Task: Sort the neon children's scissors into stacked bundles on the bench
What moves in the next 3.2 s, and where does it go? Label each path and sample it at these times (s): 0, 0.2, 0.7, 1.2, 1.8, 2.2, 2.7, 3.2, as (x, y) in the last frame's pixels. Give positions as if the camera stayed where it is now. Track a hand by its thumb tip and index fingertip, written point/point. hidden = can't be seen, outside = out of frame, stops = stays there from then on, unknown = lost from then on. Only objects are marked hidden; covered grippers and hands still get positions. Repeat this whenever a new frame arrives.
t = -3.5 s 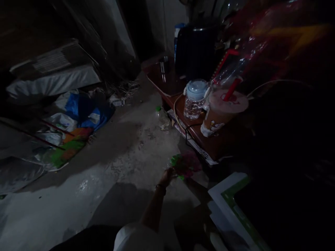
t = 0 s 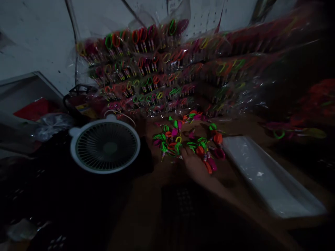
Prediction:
neon green toy watch: hidden hidden (164, 180) (164, 178) (165, 178) (165, 180) (159, 185) (160, 186)
right hand: (185, 158)/(179, 151) (183, 158)/(181, 153) (162, 190)/(163, 186) (163, 188)/(163, 188) (162, 188)/(164, 187) (162, 189)/(164, 189) (163, 193)/(160, 189) (178, 167)/(171, 162)

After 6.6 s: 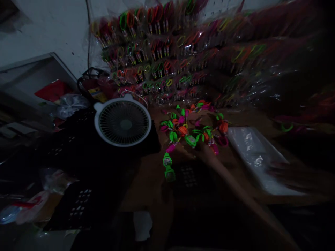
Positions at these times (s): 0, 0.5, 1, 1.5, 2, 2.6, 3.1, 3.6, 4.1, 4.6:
neon green toy watch: (191, 141) (183, 186) (181, 186) (180, 187) (171, 193) (173, 190) stops
pink toy watch: hidden hidden hidden hidden hidden hidden (182, 146) (181, 151) (173, 155) (172, 153)
right hand: (191, 150)/(192, 147) (178, 198)/(175, 196) (176, 196)/(173, 198) (177, 195)/(175, 197) (173, 199)/(167, 198) (180, 145)/(177, 143) (177, 159)/(175, 155) (175, 160)/(174, 161) (173, 163)/(169, 162) (188, 146)/(184, 143)

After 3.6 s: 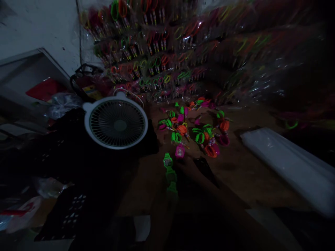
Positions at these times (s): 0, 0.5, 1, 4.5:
pink toy watch: (180, 151) (172, 156) (169, 153) (169, 153)
neon green toy watch: (176, 138) (176, 138) (176, 140) (171, 164)
left hand: (176, 198)/(175, 189) (177, 196)/(175, 188) (165, 189)/(164, 179) (173, 183)/(170, 166)
right hand: (174, 161)/(172, 162) (172, 164)/(167, 163) (188, 146)/(183, 142) unknown

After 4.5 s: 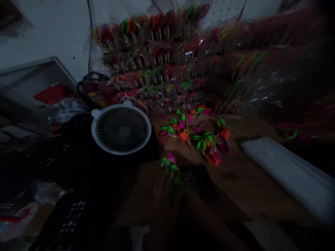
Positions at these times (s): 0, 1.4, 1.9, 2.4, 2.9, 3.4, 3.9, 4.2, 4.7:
orange toy watch: (213, 159) (213, 159) (211, 159) (209, 159) (191, 188) (184, 195) (178, 194) stops
neon green square toy watch: hidden (184, 160) (184, 160) (184, 160) (184, 160) (184, 160) (184, 160) (186, 156) (186, 175)
left hand: (176, 191)/(172, 173) (178, 184)/(181, 177) (178, 185)/(181, 177) (176, 183)/(181, 176) (175, 184)/(179, 176) (175, 185)/(179, 176) (179, 194)/(180, 183) (175, 193)/(179, 182) (170, 191)/(171, 177)

